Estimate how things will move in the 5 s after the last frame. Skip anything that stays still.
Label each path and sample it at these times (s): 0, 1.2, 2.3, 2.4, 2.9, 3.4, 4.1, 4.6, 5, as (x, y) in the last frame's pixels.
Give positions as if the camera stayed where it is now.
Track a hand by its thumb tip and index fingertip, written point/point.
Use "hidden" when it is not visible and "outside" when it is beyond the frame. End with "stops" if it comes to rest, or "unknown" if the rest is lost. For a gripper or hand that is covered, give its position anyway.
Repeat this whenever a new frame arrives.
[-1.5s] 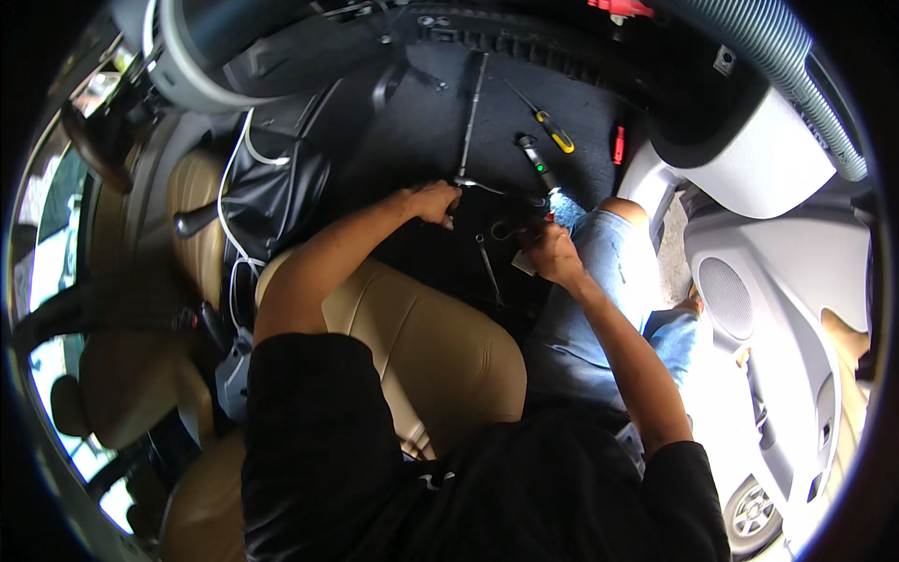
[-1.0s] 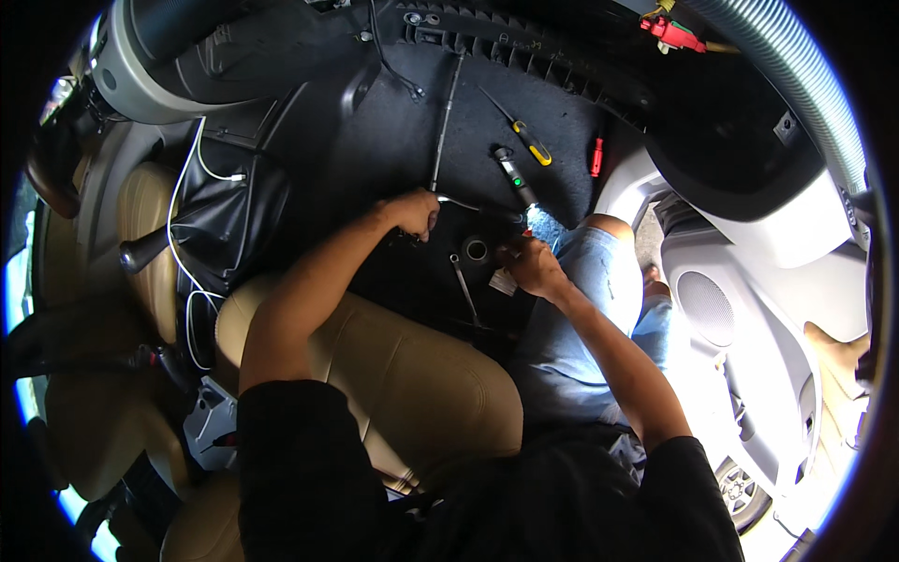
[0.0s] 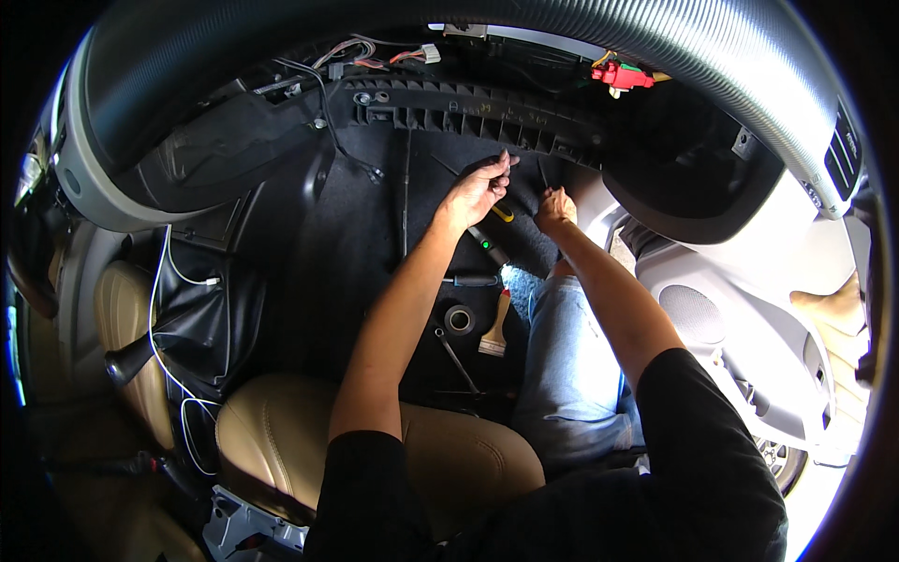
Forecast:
red-handled screwdriver: (548, 191) (529, 192) (518, 188) stops
left hand: (503, 156)/(513, 162) (495, 143)/(490, 150) (522, 157)/(526, 152) (528, 165)/(530, 160) (531, 173)/(518, 163) (530, 170)/(519, 165) stops
right hand: (538, 199)/(556, 190) (528, 193)/(531, 201) (519, 185)/(512, 186) (519, 183)/(510, 181) (522, 179)/(510, 179) (518, 186)/(504, 188) (517, 188)/(506, 192) stops

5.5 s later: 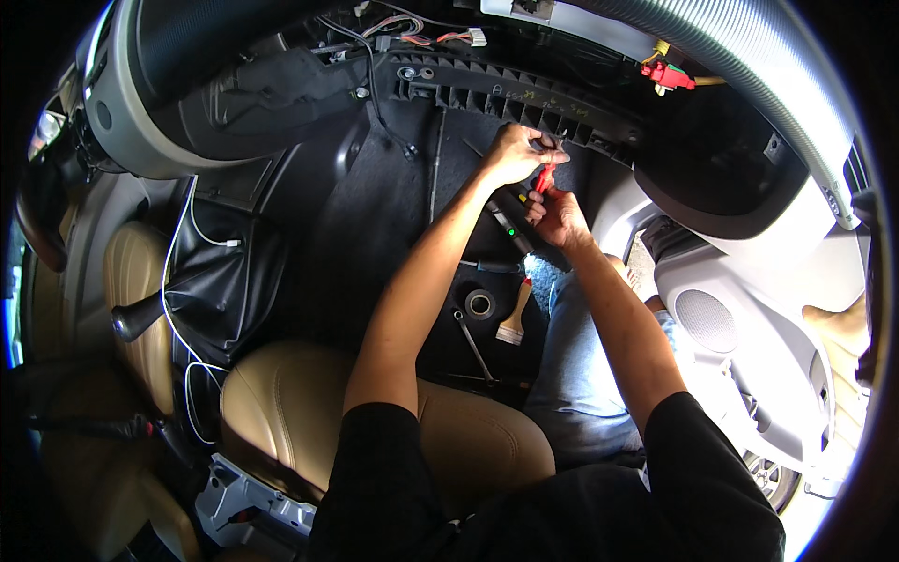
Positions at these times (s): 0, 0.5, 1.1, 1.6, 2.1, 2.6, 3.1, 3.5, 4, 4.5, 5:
red-handled screwdriver: (545, 176) (544, 175) (497, 185) (482, 180) (479, 180) (476, 185) (485, 174) (478, 165) (472, 163) (472, 159) (465, 153)
left hand: (561, 160)/(556, 153) (560, 160)/(552, 156) (429, 162)/(435, 154) (439, 125)/(441, 127) (443, 124)/(443, 134) (450, 122)/(457, 126) (485, 144)/(470, 119) (477, 140)/(465, 117) (472, 140)/(457, 114) (469, 140)/(457, 117) (471, 128)/(462, 129)
right hand: (544, 184)/(539, 186) (544, 180)/(539, 183) (517, 183)/(502, 190) (495, 189)/(495, 190) (495, 193)/(495, 197) (485, 196)/(487, 197) (480, 178)/(474, 172) (471, 167)/(466, 161) (466, 163)/(462, 157) (469, 159)/(460, 150) (478, 155)/(458, 158)

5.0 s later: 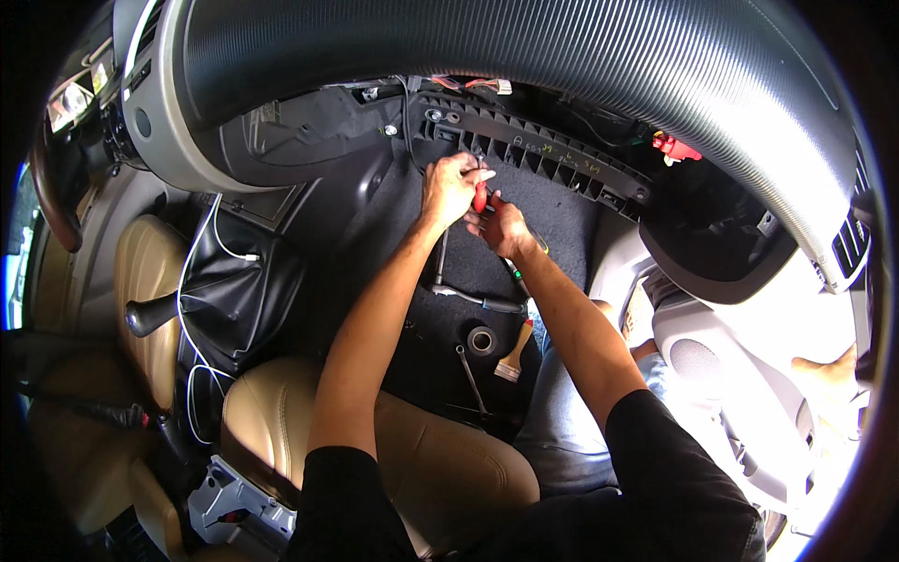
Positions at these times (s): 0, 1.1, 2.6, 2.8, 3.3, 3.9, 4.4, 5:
red-handled screwdriver: (480, 192) (479, 201) (481, 192) (484, 192) (469, 280) stops
dark gray plastic dashboard panel: (253, 520) (253, 520) (253, 520) (253, 520) (253, 520) (253, 520) (253, 520) (304, 550)
black cable with connector: (412, 155) (412, 155) (412, 155) (412, 155) (412, 155) (470, 182) (546, 223) (531, 230)
left hand: (489, 171)/(480, 170) (496, 172)/(479, 169) (496, 171)/(484, 164) (498, 173)/(484, 167) (452, 211)/(421, 219) (484, 156)/(484, 170) (260, 496)/(246, 487) (318, 516)/(252, 524)
right hand: (492, 195)/(473, 196) (486, 195)/(473, 203) (492, 190)/(475, 202) (487, 197)/(478, 200) (519, 249)/(506, 248) (487, 182)/(479, 171) (519, 161)/(486, 163) (513, 179)/(485, 174)

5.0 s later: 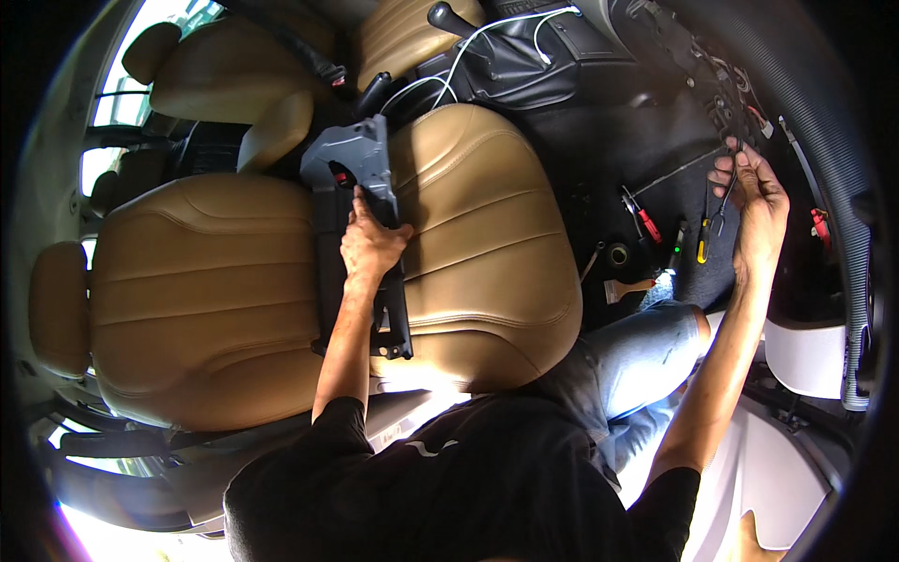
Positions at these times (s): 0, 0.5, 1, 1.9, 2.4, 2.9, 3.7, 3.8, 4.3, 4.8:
dark gray plastic dashboard panel: (358, 246) (402, 220) (685, 256) (697, 250) (699, 241) (698, 240) (693, 228) (697, 227) (763, 167) (761, 167)
black cable with connector: (726, 194) (726, 181) (724, 145) (711, 136) (708, 134) (711, 130) (700, 118) (693, 126) stops
left hand: (407, 230)/(352, 193) (300, 200)/(306, 207) (649, 176)/(674, 171) (669, 180)/(677, 180) (680, 162)/(692, 164) (678, 150)/(691, 158) (681, 135)/(694, 141) (679, 125)/(695, 135) (699, 86)/(705, 90) (695, 100)/(712, 100)
right hand: (739, 156)/(728, 143) (741, 144)/(729, 133) (742, 111)/(734, 99) (718, 125)/(722, 117) (707, 156)/(714, 135) (709, 153)/(715, 136) (705, 157)/(711, 135) (712, 163)/(723, 139) (749, 296)/(783, 287) (769, 343)/(782, 332)

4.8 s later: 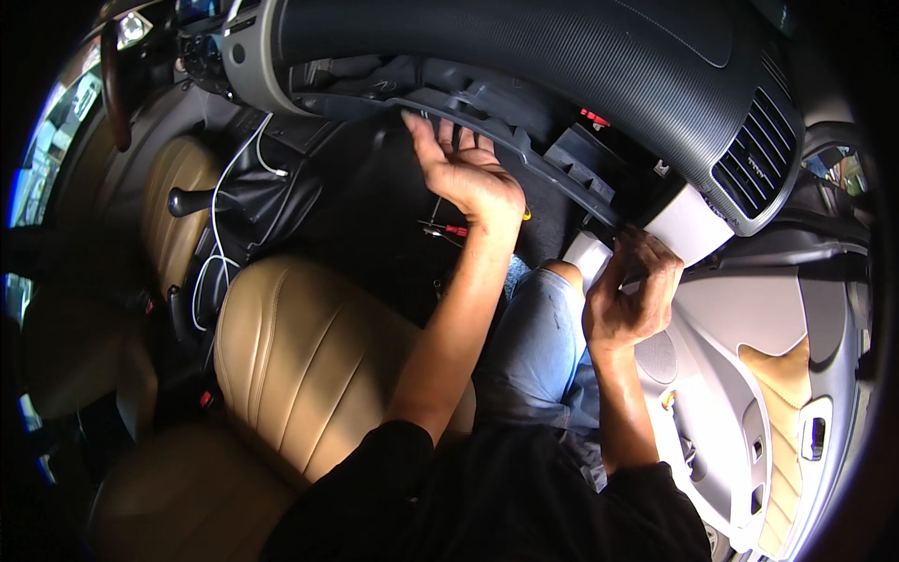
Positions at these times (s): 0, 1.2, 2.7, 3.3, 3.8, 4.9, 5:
dark gray plastic dashboard panel: (499, 129) (458, 114) (470, 111) (462, 92) (525, 98) (403, 78) (403, 77)
left hand: (402, 123)/(426, 98) (521, 158)/(485, 117) (551, 162)/(527, 123) (509, 130)/(490, 101) (511, 73)/(498, 76) (327, 100)/(365, 101) (334, 98)/(371, 99)
right hand: (626, 251)/(629, 237) (544, 153)/(615, 126) (559, 220)/(610, 117) (588, 201)/(624, 140) (586, 200)/(584, 198) (660, 200)/(620, 155) (658, 200)/(620, 156)

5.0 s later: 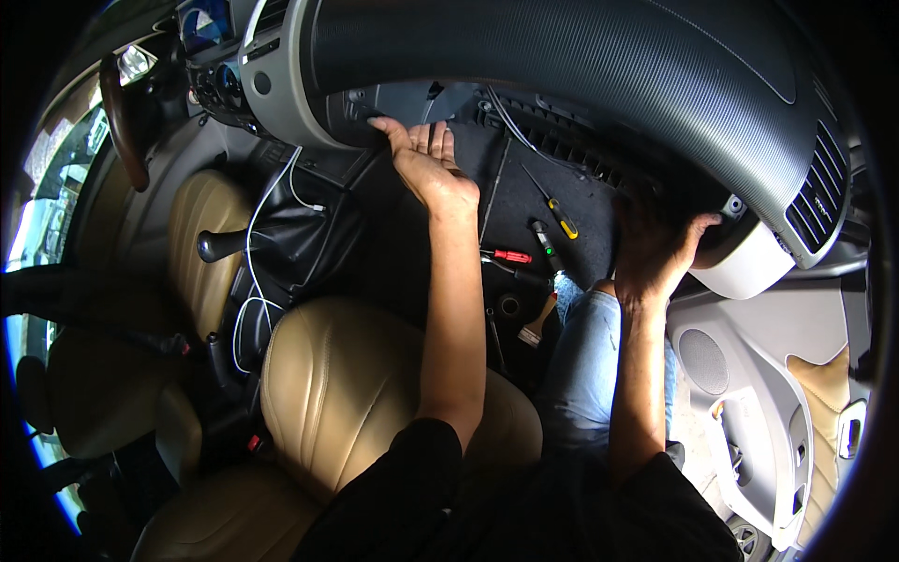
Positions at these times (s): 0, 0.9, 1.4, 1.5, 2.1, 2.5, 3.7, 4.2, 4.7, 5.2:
red-handled screwdriver: (504, 254) (504, 254) (504, 254) (504, 254) (515, 253) (513, 271) (464, 280) (502, 299) (709, 488) (651, 302)
dark gray plastic dashboard panel: (449, 101) (467, 98) hidden hidden hidden hidden hidden (572, 114) stops
left hand: (373, 128)/(409, 124) (382, 127)/(421, 113) (421, 268)/(429, 252) (434, 264)/(442, 243) (433, 294)/(448, 275) (435, 295)/(444, 275) (442, 188)/(450, 185) (469, 239)/(453, 231) (450, 304)/(442, 289) (609, 226)/(606, 244)
right hand: (719, 225)/(674, 176) (639, 225)/(610, 221) (534, 278)/(541, 273) (528, 263)/(533, 259) (523, 270)/(530, 245) (516, 277)/(513, 268) (465, 285)/(472, 281) (510, 307)/(515, 294) (710, 490)/(714, 483) (634, 302)/(629, 312)

